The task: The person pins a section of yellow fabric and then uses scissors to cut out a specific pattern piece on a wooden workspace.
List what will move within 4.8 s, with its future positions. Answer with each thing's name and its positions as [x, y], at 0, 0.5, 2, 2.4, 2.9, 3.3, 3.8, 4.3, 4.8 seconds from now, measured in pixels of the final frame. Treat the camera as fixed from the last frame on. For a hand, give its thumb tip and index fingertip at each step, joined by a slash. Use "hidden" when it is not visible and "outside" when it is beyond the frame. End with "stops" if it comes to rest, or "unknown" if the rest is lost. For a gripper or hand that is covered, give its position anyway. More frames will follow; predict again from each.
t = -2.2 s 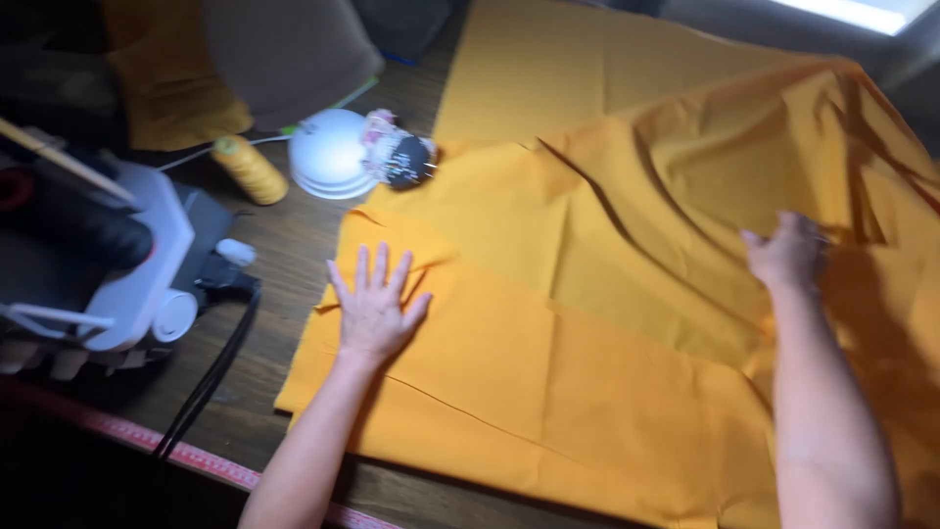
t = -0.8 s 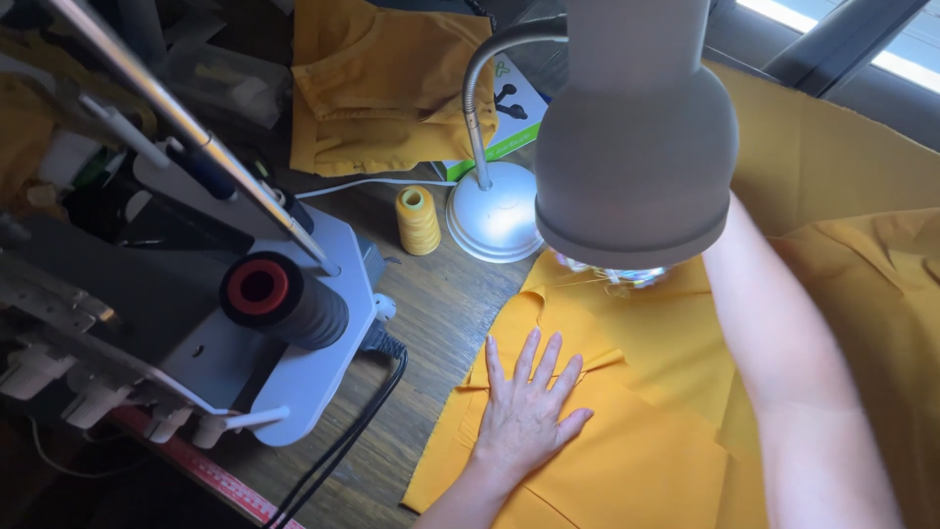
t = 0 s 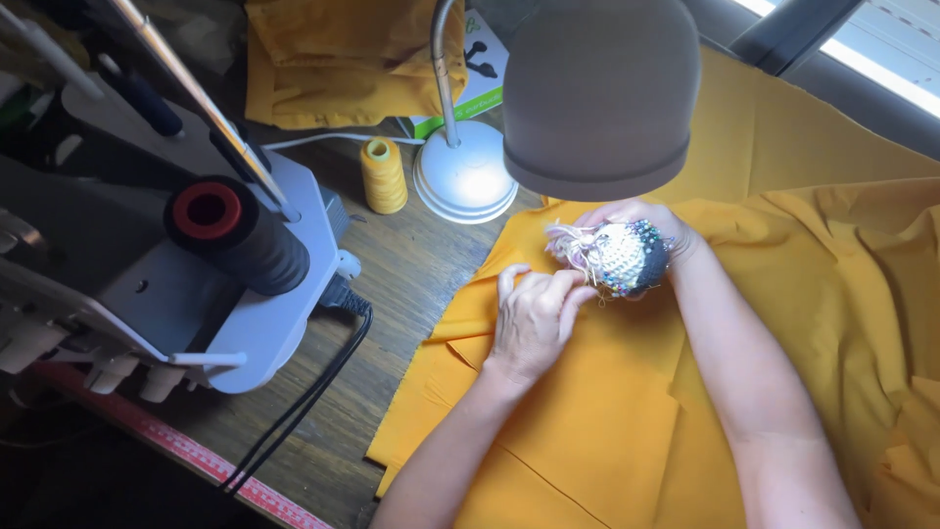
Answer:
crocheted doll pincushion: [620, 257] [617, 242] [533, 211] stops
green thread snips: hidden hidden hidden [618, 455] [488, 407] [467, 427] [558, 313] [541, 293] [512, 284]
left hand: [596, 298]/[582, 283] [570, 287]/[568, 295] [504, 261]/[509, 267] [496, 261]/[502, 265] [497, 255]/[499, 261] [494, 255]/[497, 259] [493, 260]/[496, 265] stops
right hand: [616, 223]/[589, 235] [608, 219]/[581, 224] outside [609, 494]/[594, 489] [530, 327]/[539, 347] [464, 452]/[501, 445] [563, 321]/[537, 301] [531, 294]/[551, 331] [510, 276]/[533, 330]

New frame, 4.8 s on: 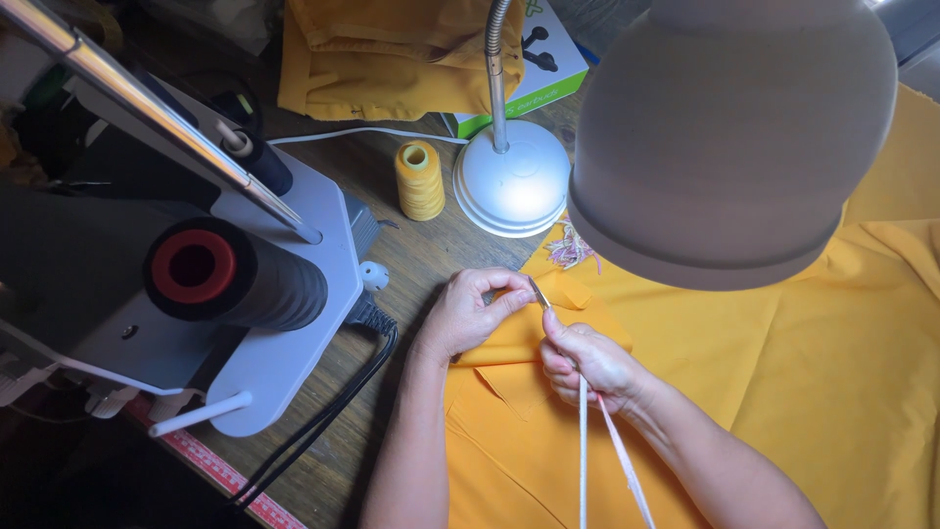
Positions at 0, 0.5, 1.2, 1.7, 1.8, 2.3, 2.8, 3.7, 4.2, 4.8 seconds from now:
crocheted doll pincushion: [570, 247] [570, 247] [564, 245] hidden hidden hidden hidden [580, 117] stops
green thread snips: [548, 309] [547, 310] outside stops
large yellow fabric sheet: [801, 353] [801, 353] [801, 353] [801, 353] [801, 353] [857, 322] [871, 312] [868, 431] [938, 482] [887, 466]
cut yellow fabric pattern piece: [602, 456] [602, 456] [602, 456] [647, 449] [653, 450] [684, 455] [676, 436] [684, 516] outside [703, 495]
left hand: [527, 295]/[534, 298] [526, 299]/[529, 304] [528, 289]/[511, 244] [525, 277]/[528, 266] [523, 284]/[531, 277] [519, 298]/[541, 285] [522, 291]/[527, 293] [507, 247]/[505, 248] [466, 235]/[465, 237] [480, 435]/[465, 370]
right hand: [546, 306]/[567, 371] [548, 304]/[564, 368] [633, 223]/[661, 178] [702, 204]/[704, 181] [722, 210]/[720, 189] [691, 178]/[707, 163] [747, 91]/[753, 94] outside outside outside

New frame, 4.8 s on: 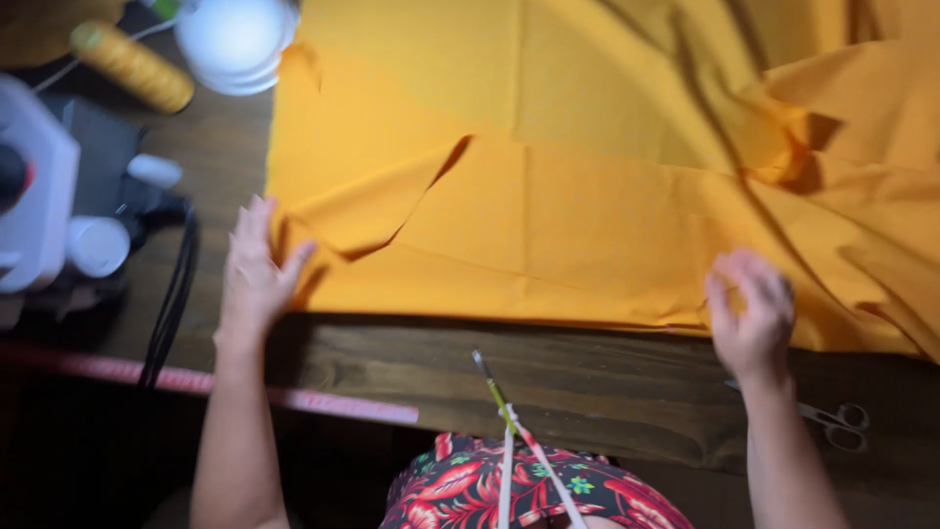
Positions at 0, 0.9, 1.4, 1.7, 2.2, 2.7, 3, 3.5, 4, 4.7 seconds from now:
large yellow fabric sheet: [617, 110] [619, 115] [661, 140] [645, 147] [615, 122] [564, 106] [536, 70] [535, 79] [618, 130] [624, 125]
cut yellow fabric pattern piece: [514, 213] [520, 213] [509, 210] [506, 209] [503, 210] [496, 201] [494, 193] [498, 184] [487, 196] [477, 190]
left hand: [310, 247]/[269, 202] [283, 287]/[263, 280] [268, 263]/[273, 256] [259, 276]/[279, 260] [286, 273]/[268, 260] [287, 284]/[275, 281] [285, 280]/[274, 276] [232, 284]/[234, 264] [250, 280]/[244, 278] [238, 263]/[232, 268]
right hand: [717, 276]/[720, 266] [676, 312]/[692, 308] [673, 325]/[683, 328] [667, 329]/[679, 330] [655, 311]/[677, 306] [370, 207]/[378, 180] [372, 189]/[378, 163] [576, 280]/[593, 261] [770, 335]/[800, 343] [810, 316]/[808, 335]

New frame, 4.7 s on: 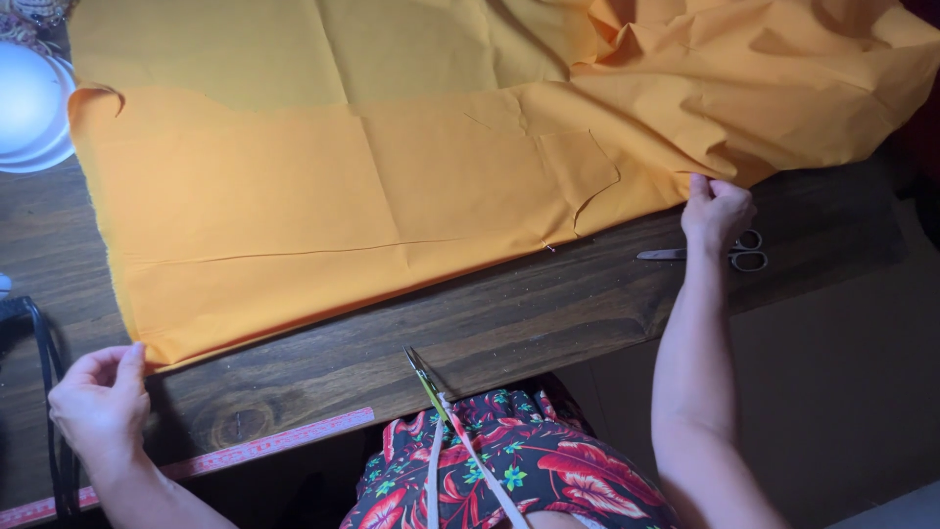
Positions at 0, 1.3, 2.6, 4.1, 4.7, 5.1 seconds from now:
large yellow fabric sheet: [470, 62] [478, 82] [457, 51] stops
cut yellow fabric pattern piece: [360, 176] [376, 204] [382, 198] [378, 198] [391, 191] [398, 190]
left hand: [136, 345]/[132, 353] [150, 370]/[154, 383] [226, 307]/[207, 293] [290, 336]/[322, 298] [228, 356]/[248, 308] [192, 372]/[205, 311]
right hand: [696, 174]/[701, 192] [680, 220]/[725, 217] [589, 181]/[617, 166] [479, 142]/[484, 138] [479, 141]/[488, 134] [486, 137]/[494, 140]

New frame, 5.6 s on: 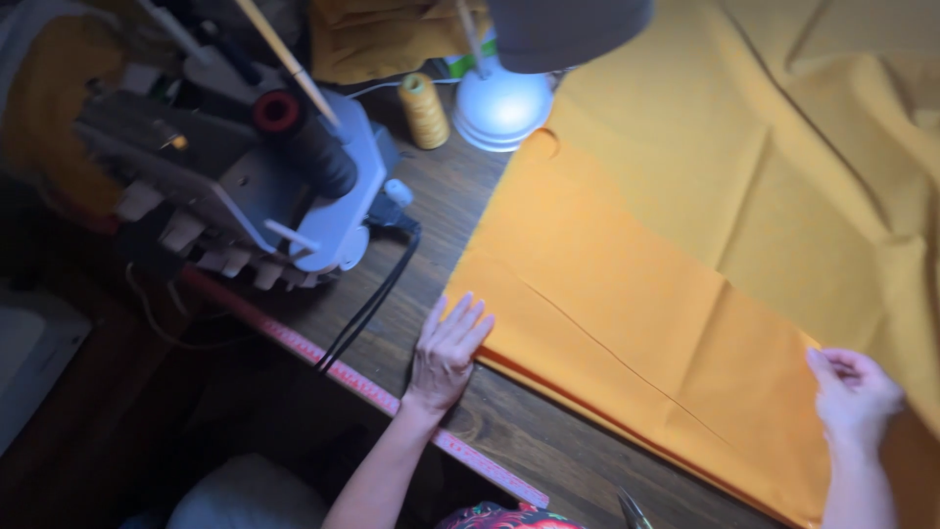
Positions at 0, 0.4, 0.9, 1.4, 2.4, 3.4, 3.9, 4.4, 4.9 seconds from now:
left hand: [464, 333]/[493, 320] [454, 333]/[478, 317] [478, 235]/[474, 221] [493, 249]/[478, 233] [482, 243]/[476, 248] [698, 377]/[704, 308] [730, 366]/[726, 291] [722, 356]/[717, 293] [735, 353]/[738, 289]
right hand: [815, 350]/[826, 352] [816, 344]/[827, 348] [832, 356]/[841, 358] [846, 362]/[853, 363] [844, 364]/[855, 369] [771, 346]/[787, 330] [787, 335]/[817, 314] [788, 355]/[775, 351] [811, 337]/[836, 333]

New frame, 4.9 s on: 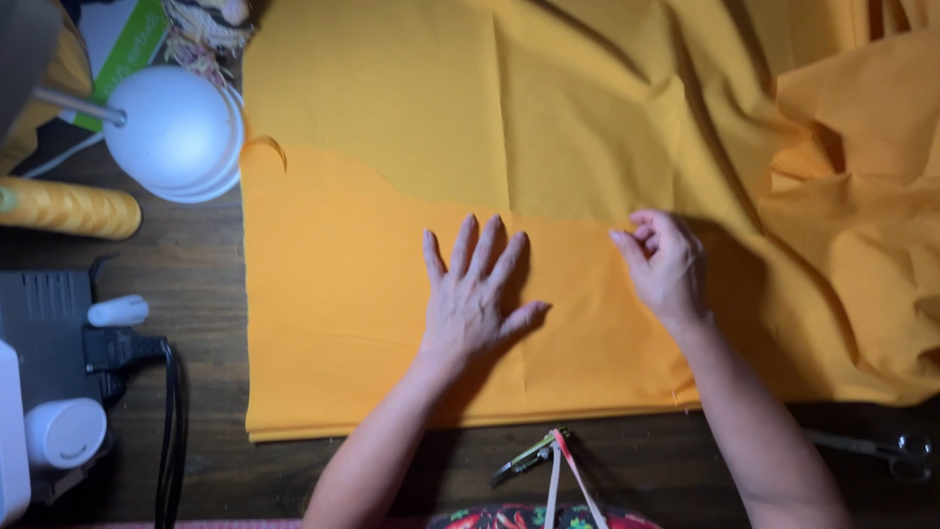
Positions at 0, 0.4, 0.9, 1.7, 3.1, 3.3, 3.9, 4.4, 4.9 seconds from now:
large yellow fabric sheet: [617, 154] [617, 154] [640, 197] [640, 213] [575, 223] stops
left hand: [546, 304]/[524, 235] [268, 402]/[237, 388] [254, 434]/[232, 417] [250, 433]/[222, 402] [264, 463]/[244, 436] [438, 437]/[452, 419] [367, 458]/[382, 448] [289, 465]/[306, 468] [371, 462]/[350, 434]
right hand: [617, 234]/[636, 220] [752, 381]/[757, 374] [727, 415]/[733, 405] [713, 433]/[722, 419] [694, 446]/[694, 438] [670, 447]/[668, 437] [644, 434]/[617, 436] [654, 449]/[618, 446] [651, 451]/[622, 447]

